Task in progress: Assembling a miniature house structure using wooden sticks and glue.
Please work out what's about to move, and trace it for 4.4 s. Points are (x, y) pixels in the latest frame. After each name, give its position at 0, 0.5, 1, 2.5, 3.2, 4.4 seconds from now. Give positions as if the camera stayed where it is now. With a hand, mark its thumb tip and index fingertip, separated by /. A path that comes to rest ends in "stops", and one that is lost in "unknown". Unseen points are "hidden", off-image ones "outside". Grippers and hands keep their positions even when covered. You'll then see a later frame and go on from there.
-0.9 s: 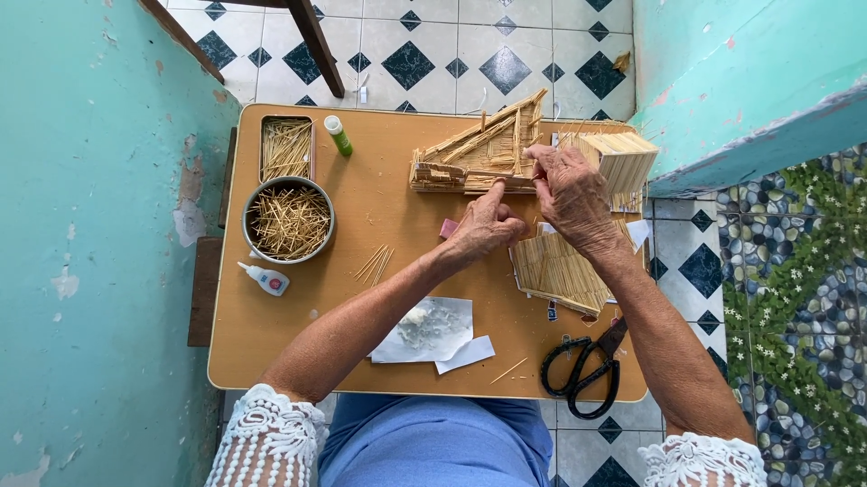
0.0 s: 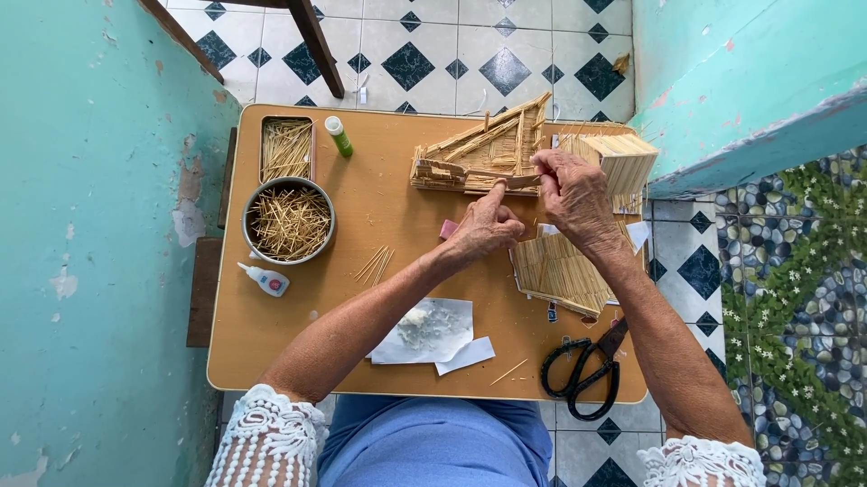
left hand: (522, 229)/(507, 182) (521, 230)/(506, 183) (520, 231)/(506, 183) (500, 222)/(508, 197) (500, 222)/(510, 192) (494, 241)/(508, 225)
right hand: (542, 175)/(531, 162) (543, 172)/(538, 158) (541, 173)/(538, 155) (468, 168)/(470, 163) (467, 162)/(469, 166) (475, 160)/(472, 162)

